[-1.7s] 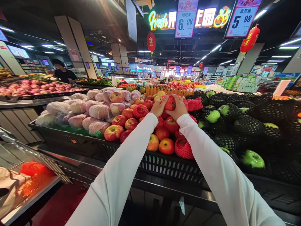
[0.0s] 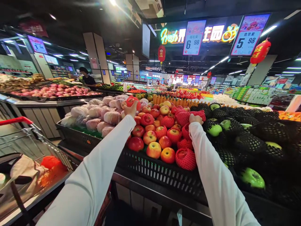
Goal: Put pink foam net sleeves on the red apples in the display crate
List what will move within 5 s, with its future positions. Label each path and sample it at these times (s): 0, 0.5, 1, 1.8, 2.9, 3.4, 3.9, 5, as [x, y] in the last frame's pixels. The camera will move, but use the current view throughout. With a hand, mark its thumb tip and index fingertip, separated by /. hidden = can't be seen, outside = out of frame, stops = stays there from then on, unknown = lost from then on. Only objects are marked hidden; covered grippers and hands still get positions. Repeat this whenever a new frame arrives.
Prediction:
red apple: [133, 102] [142, 109] stops
pink foam net sleeve: [133, 102] [142, 109] stops
red apple: [150, 137] [150, 137] [150, 137] hidden [162, 132] [163, 108] [165, 108] [160, 111]
pink foam net sleeve: [197, 116] [194, 104] [187, 107] [188, 108] [184, 109] [176, 111] [174, 113] [174, 115]
left hand: [138, 101]/[131, 101] [147, 111]/[139, 111] [146, 109]/[131, 104] [173, 145]/[163, 135] [168, 127]/[158, 124] [160, 102]/[165, 104] [160, 104]/[165, 106] [153, 105]/[161, 107]
right hand: [192, 114]/[191, 115] [192, 113]/[192, 106] [186, 110]/[188, 100] [190, 110]/[189, 111] [190, 106]/[188, 109] [180, 112]/[178, 109] [178, 113]/[184, 114] [179, 115]/[180, 114]

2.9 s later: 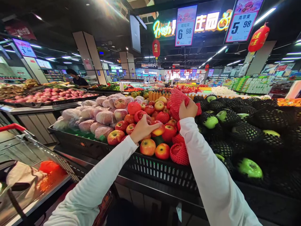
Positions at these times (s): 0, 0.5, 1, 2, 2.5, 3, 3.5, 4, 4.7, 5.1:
red apple: [158, 129] [157, 104] [159, 104] [154, 108] [154, 107] [158, 109] [163, 112] [161, 109] [163, 111] [163, 115]
pink foam net sleeve: [177, 102] [169, 105] [168, 108] [168, 110] [164, 113] [162, 111] [164, 112] [160, 110] [163, 111] [162, 115]
left hand: [162, 123]/[152, 121] [152, 97]/[158, 99] [153, 99]/[158, 101] [146, 101]/[154, 103] [146, 102]/[152, 102] unknown
right hand: [183, 99]/[181, 103] [174, 107]/[172, 103] [172, 107]/[178, 108] [173, 110]/[174, 108] [164, 110]/[163, 116] [164, 117]/[163, 107] [163, 117]/[163, 108] [161, 115]/[162, 105] [158, 120]/[163, 101] [155, 125]/[160, 104]

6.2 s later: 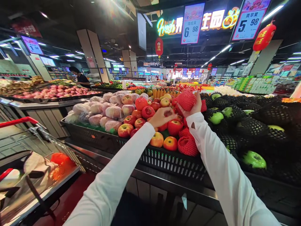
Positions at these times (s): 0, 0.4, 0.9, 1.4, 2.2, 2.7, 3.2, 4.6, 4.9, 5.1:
red apple: [186, 100] [186, 100] [173, 133] [170, 139] stops
pink foam net sleeve: [186, 100] [186, 100] [174, 134] [171, 140] stops
red apple: [170, 144] [171, 142] [139, 119] [141, 120] [165, 127] [166, 128] [165, 127] [154, 121] stops
pink foam net sleeve: [203, 105] [203, 105] [203, 105] [203, 105] [196, 106] [194, 107] [201, 93] [168, 113] [169, 112] [169, 115]
left hand: [177, 117]/[172, 119] [176, 147]/[173, 137] [140, 120]/[135, 116] [143, 121]/[136, 116] [169, 132]/[167, 119] [169, 135]/[168, 120] [169, 133]/[166, 119] [158, 124]/[150, 117] [159, 126]/[149, 116] [159, 126]/[151, 117]
right hand: [198, 89]/[187, 93] [193, 93]/[188, 93] [172, 142]/[167, 130] [165, 151]/[167, 137] unknown

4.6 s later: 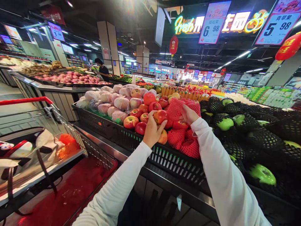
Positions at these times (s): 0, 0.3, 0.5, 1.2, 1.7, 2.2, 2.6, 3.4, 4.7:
red apple: [161, 117] [160, 119] [160, 120] [164, 121] [163, 121] [160, 118] [161, 116] [178, 111] [165, 123]
pink foam net sleeve: [177, 110] [177, 110] [177, 113] [173, 116] [169, 120] [167, 117] [165, 116] [178, 111] [164, 123]
red-yellow apple: [162, 137] [162, 137] [162, 137] [162, 137] [162, 137] [162, 137] [162, 137] [161, 135] [148, 115]
left hand: [165, 120]/[158, 112] [164, 123]/[156, 111] [165, 123]/[159, 113] [171, 129]/[163, 111] [170, 129]/[161, 111] [162, 124]/[159, 110] [162, 124]/[157, 110] [167, 139]/[159, 130] [154, 115]/[145, 109]
right hand: [177, 105]/[173, 108] [177, 111]/[176, 105] [176, 112]/[176, 108] [169, 120]/[167, 114] [170, 125]/[165, 119] [169, 119]/[169, 116] [168, 119]/[165, 104] [173, 105]/[177, 102] [162, 136]/[161, 124]

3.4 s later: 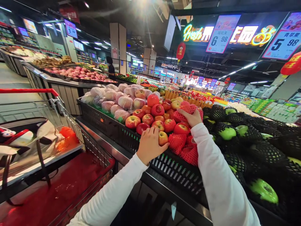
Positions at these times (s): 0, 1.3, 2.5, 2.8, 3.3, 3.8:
red apple: [181, 116] [167, 127] [161, 133] [163, 129] [161, 133] [159, 134]
pink foam net sleeve: [181, 116] [167, 127] [161, 133] [163, 129] [161, 133] [159, 134]
red-yellow apple: [162, 138] [151, 116] [150, 116] [150, 116] [149, 116] [152, 113]
left hand: [167, 142]/[159, 133] [156, 117]/[148, 111] [154, 116]/[147, 112] [154, 117]/[147, 112] [154, 116]/[146, 111] [159, 117]/[146, 104]
right hand: [177, 109]/[180, 107] [163, 139]/[163, 127] [157, 145]/[155, 129] [158, 140]/[163, 128] [157, 145]/[158, 128] [154, 142]/[156, 124]

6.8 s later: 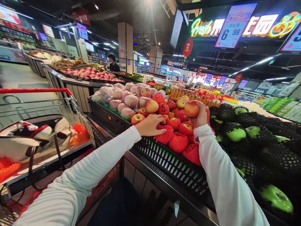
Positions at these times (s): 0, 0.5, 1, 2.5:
red apple: [192, 109] [192, 109] [192, 109] [219, 107]
left hand: [165, 130]/[164, 124] [165, 139]/[166, 126] [167, 129]/[168, 129] [191, 111]/[192, 113]
right hand: [196, 102]/[191, 102] [197, 102]/[192, 102] [198, 102]/[192, 102] [223, 100]/[223, 107]

